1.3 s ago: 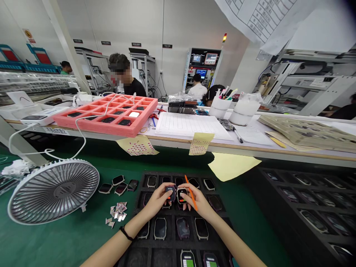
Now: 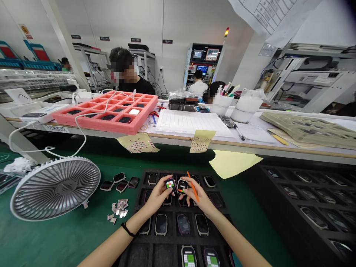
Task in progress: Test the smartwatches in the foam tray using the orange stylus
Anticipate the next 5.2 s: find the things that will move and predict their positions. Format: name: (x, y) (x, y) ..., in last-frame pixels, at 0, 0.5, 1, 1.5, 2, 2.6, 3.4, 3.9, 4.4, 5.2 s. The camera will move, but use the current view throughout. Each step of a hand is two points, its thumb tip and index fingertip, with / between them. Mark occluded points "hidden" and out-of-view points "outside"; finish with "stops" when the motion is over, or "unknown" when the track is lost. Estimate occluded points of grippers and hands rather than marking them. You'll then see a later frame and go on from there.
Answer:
left hand: (173, 186)/(173, 176) (173, 185)/(173, 178) (173, 186)/(174, 179) (171, 185)/(173, 179) (171, 184)/(173, 179) (175, 189)/(173, 179) (172, 185)/(174, 179) (175, 189)/(174, 178) (173, 185)/(176, 185) (173, 186)/(175, 182)

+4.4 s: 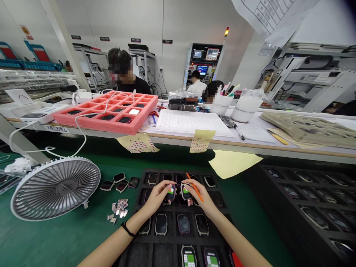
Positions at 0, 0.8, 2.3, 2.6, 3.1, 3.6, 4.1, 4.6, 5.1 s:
left hand: (173, 185)/(176, 185) (173, 186)/(175, 182) (176, 191)/(178, 186) (176, 191)/(178, 186) (176, 191)/(178, 187) (177, 193)/(177, 182) (174, 187)/(176, 181) (171, 185)/(175, 181) (174, 187)/(174, 182)
right hand: (185, 185)/(182, 184) (184, 186)/(181, 182) (182, 189)/(179, 184) (182, 189)/(179, 185) (182, 189)/(179, 187) (181, 192)/(181, 180) (185, 186)/(182, 181) stops

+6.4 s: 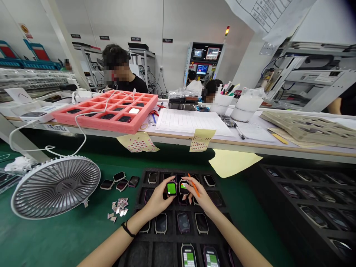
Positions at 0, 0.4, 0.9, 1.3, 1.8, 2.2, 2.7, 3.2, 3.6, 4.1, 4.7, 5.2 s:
orange stylus: (194, 185) (193, 186) (194, 186) (194, 186) (193, 186) (191, 187) (190, 192) (190, 193) (190, 196) (189, 198) (190, 198) (207, 194)
purple smartwatch: (171, 188) (172, 186) (173, 186) (172, 189) (172, 190) (173, 192) (172, 192) (173, 194) (173, 195) (173, 197) (172, 196) (169, 194)
silver smartwatch: (184, 188) (183, 188) (184, 188) (183, 188) (183, 188) (182, 190) (178, 191) (179, 192) (180, 193) (181, 195) (179, 194) (177, 192)
left hand: (175, 196)/(175, 177) (176, 193)/(172, 174) (176, 193)/(173, 174) (174, 197)/(176, 180) (174, 197)/(176, 181) (175, 199)/(180, 182) (174, 197)/(178, 183) (175, 198)/(179, 184) (173, 199)/(180, 185) (174, 202)/(182, 188) (177, 200)/(181, 187) (177, 199)/(176, 183)
right hand: (184, 184)/(181, 180) (184, 185)/(180, 180) (184, 185)/(181, 180) (184, 185)/(181, 180) (183, 185)/(181, 181) (182, 187)/(179, 182) (180, 191)/(174, 181) (180, 193)/(173, 184) (179, 194)/(172, 187) (177, 199)/(173, 191) (177, 193)/(171, 190) (208, 182)/(195, 194)

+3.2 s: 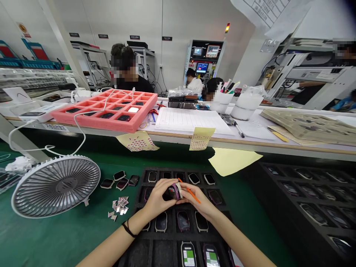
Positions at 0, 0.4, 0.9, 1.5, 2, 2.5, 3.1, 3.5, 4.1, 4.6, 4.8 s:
orange stylus: (190, 191) (189, 194) (189, 196) (189, 196) (207, 192) (209, 193) (209, 193) (208, 193) (203, 197) stops
left hand: (174, 197)/(179, 182) (173, 198)/(179, 183) (174, 201)/(181, 187) (177, 199)/(181, 185) (177, 197)/(176, 181) (178, 200)/(178, 184) (178, 201)/(178, 185) (178, 202)/(178, 185) (181, 204)/(180, 186) stops
right hand: (180, 192)/(173, 183) (179, 193)/(172, 185) (176, 198)/(173, 190) (177, 192)/(171, 188) (208, 181)/(195, 193) (211, 182)/(198, 196) (212, 181)/(200, 197) (210, 181)/(199, 196) (203, 185)/(192, 201) (202, 186)/(191, 202) (206, 186)/(193, 201)

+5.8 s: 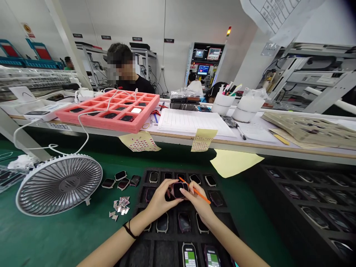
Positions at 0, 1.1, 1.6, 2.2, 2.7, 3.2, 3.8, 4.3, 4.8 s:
orange stylus: (195, 191) (197, 189) (197, 188) (238, 227) outside (223, 257) (228, 265) outside (224, 219)
purple smartwatch: (172, 191) (172, 183) (169, 180) (149, 244) (146, 253) (137, 258) (139, 255) stops
silver smartwatch: (180, 191) (185, 188) (186, 186) (223, 221) (223, 227) stops
silver smartwatch: (190, 256) (190, 256) (190, 256) (190, 256) (190, 256) (190, 256) (190, 256) (190, 258) (186, 209)
purple smartwatch: (212, 257) (212, 257) (212, 257) (212, 257) (212, 257) (212, 257) (210, 263) (209, 263) (212, 222)
left hand: (181, 199)/(179, 182) (177, 189)/(173, 176) (173, 186)/(171, 174) (148, 253)/(152, 233) (145, 265)/(148, 242) outside/(137, 248) outside/(176, 264) outside/(190, 247) (190, 227)/(184, 206)
right hand: (182, 188)/(194, 195) (188, 184)/(195, 192) (188, 184)/(196, 191) (224, 219)/(237, 233) (221, 259)/outside (216, 253)/(207, 244) (217, 255)/(209, 265) (212, 259)/(204, 263) (215, 214)/(204, 213)

